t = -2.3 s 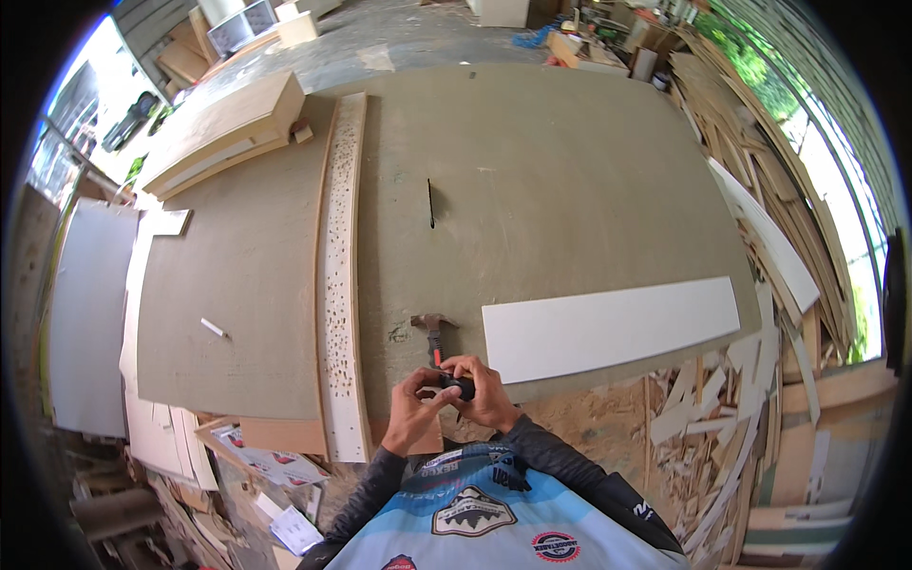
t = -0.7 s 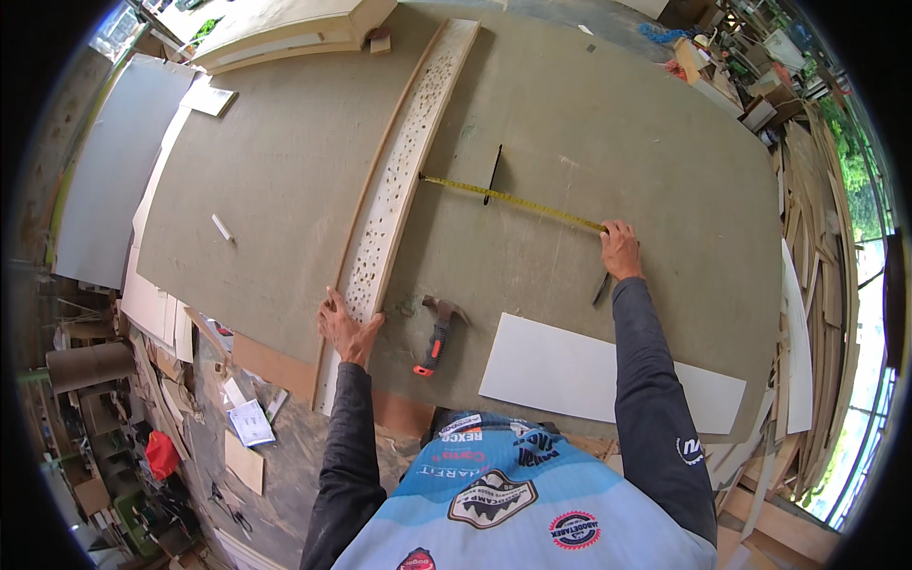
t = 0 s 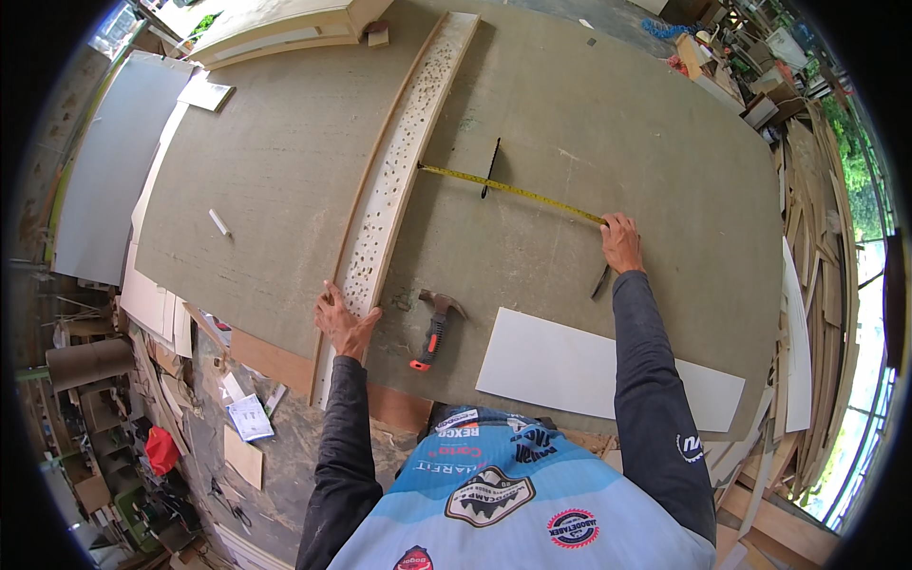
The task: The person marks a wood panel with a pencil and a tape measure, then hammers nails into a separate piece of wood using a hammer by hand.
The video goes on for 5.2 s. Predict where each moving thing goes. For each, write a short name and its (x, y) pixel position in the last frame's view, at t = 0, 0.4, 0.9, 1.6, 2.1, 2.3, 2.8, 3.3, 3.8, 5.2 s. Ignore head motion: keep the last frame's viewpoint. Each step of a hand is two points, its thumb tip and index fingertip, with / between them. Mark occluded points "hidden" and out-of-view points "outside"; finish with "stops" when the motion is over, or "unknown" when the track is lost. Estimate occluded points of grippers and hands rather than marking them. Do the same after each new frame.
black tape measure with yellow blade: (606, 224) (606, 223) (606, 223) (604, 222) (605, 222) (605, 222) (605, 221) (604, 220) (509, 249) hidden
left hand: (376, 314)/(325, 281) (376, 313)/(325, 281) (375, 314)/(325, 281) (374, 314)/(325, 281) (374, 314)/(325, 281) (375, 314)/(326, 281) (376, 312)/(326, 281) (378, 310)/(327, 280) (381, 305)/(330, 276) (304, 264)/(281, 249)
right hand: (603, 227)/(605, 219) (603, 227)/(604, 220) (602, 227)/(604, 219) (602, 226)/(602, 219) (601, 227)/(603, 219) (602, 227)/(603, 219) (603, 226)/(605, 218) (601, 225)/(604, 217) (502, 259)/(517, 227) (434, 335)/(453, 332)

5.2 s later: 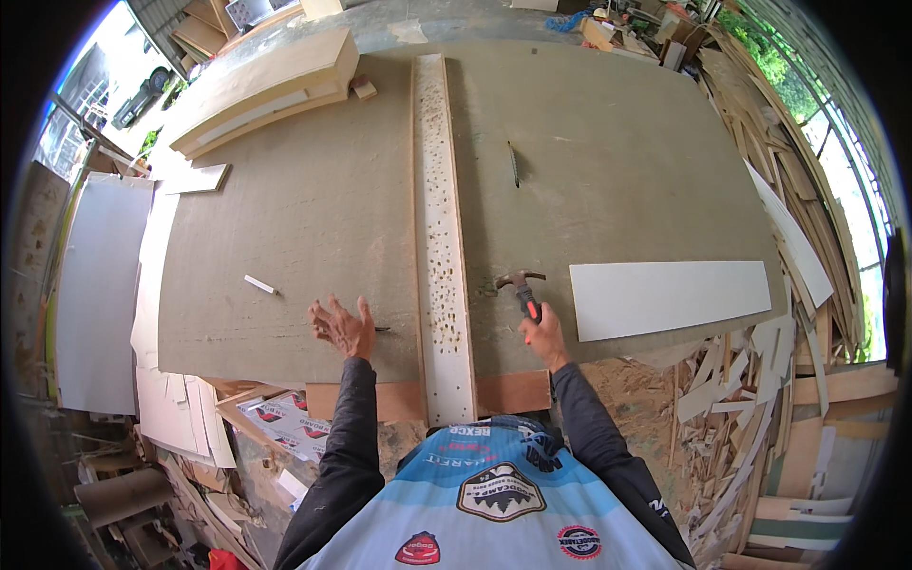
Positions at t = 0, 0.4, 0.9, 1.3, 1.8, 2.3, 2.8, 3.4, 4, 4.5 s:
claw hammer with red and black handle: (527, 301) (466, 338) (458, 333) (470, 293) (435, 193) (434, 173) (449, 142) (443, 90) (436, 105) (332, 290)
left hand: (366, 301)/(336, 294) (449, 269)/(408, 241) (449, 265)/(408, 241) (451, 266)/(410, 242) (449, 276)/(413, 248) (454, 270)/(413, 246) (457, 272)/(415, 249) (454, 275)/(412, 252) (458, 274)/(416, 250) (446, 272)/(407, 244)
right hand: (517, 320)/(529, 313) (467, 357)/(475, 333) (462, 358)/(468, 335) (467, 314)/(480, 306) (434, 207)/(448, 208) (434, 195)/(447, 195) (444, 157)/(457, 162) (432, 104)/(447, 108) (424, 119)/(440, 124) (359, 291)/(365, 282)

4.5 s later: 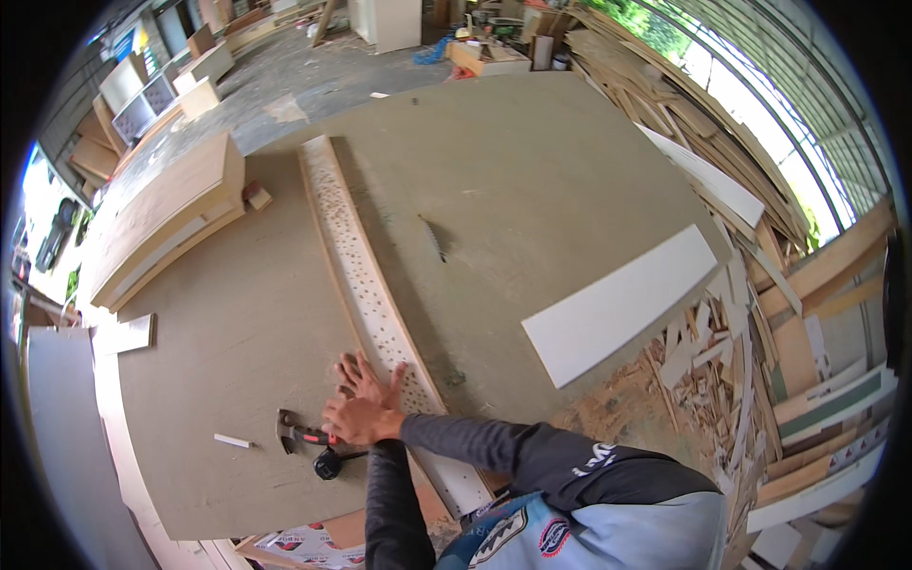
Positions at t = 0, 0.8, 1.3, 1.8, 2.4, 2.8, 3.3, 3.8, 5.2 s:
long white panel: (630, 302) (635, 292) (606, 301) (611, 298) (608, 300) (595, 298) (561, 321) (555, 319) (551, 275)
left hand: (401, 368)/(352, 355) (526, 349)/(489, 319) (520, 355)/(485, 330) (522, 362)/(491, 342) (557, 388)/(518, 375) (552, 385)/(521, 371) (502, 426)/(467, 417) (496, 411)/(464, 391) (452, 369)/(434, 343)
right hand: (330, 423)/(331, 411) (669, 314)/(665, 320) (691, 270)/(683, 276) (693, 264)/(683, 267) (681, 256)/(691, 252) (682, 250)/(693, 246) (660, 264)/(667, 255) (654, 266)/(662, 257) (516, 333)/(504, 310)

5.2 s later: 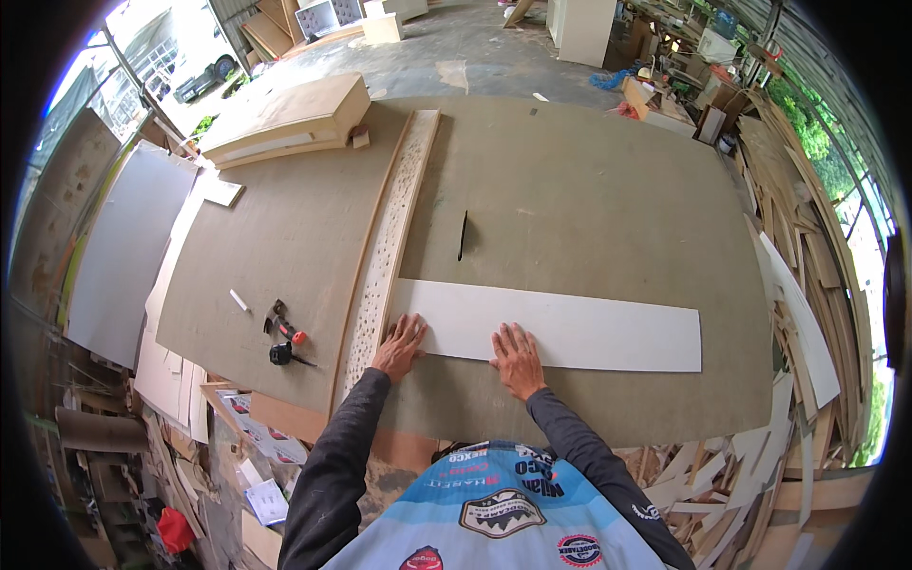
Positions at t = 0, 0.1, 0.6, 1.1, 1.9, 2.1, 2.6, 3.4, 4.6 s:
long white panel: (551, 329) (551, 323) (552, 306) (554, 287) (555, 257) (554, 251) (599, 245) (629, 269) (568, 374)
small white panel piece: hidden hidden hidden hidden hidden hidden (440, 214) (450, 183) (338, 292)
left hand: (424, 355)/(424, 325) (423, 349)/(424, 320) (421, 329)/(424, 302) (423, 307)/(427, 282) (428, 278)/(432, 254) (428, 270)/(432, 246) (433, 250)/(438, 228) (464, 192)/(450, 183) (409, 374)/(397, 372)
right hand: (493, 361)/(496, 334) (493, 354)/(497, 328) (493, 335)/(498, 309) (496, 313)/(500, 288) (498, 282)/(502, 259) (499, 274)/(502, 252) (523, 265)/(527, 244) (558, 305)/(577, 278) (583, 411)/(566, 338)

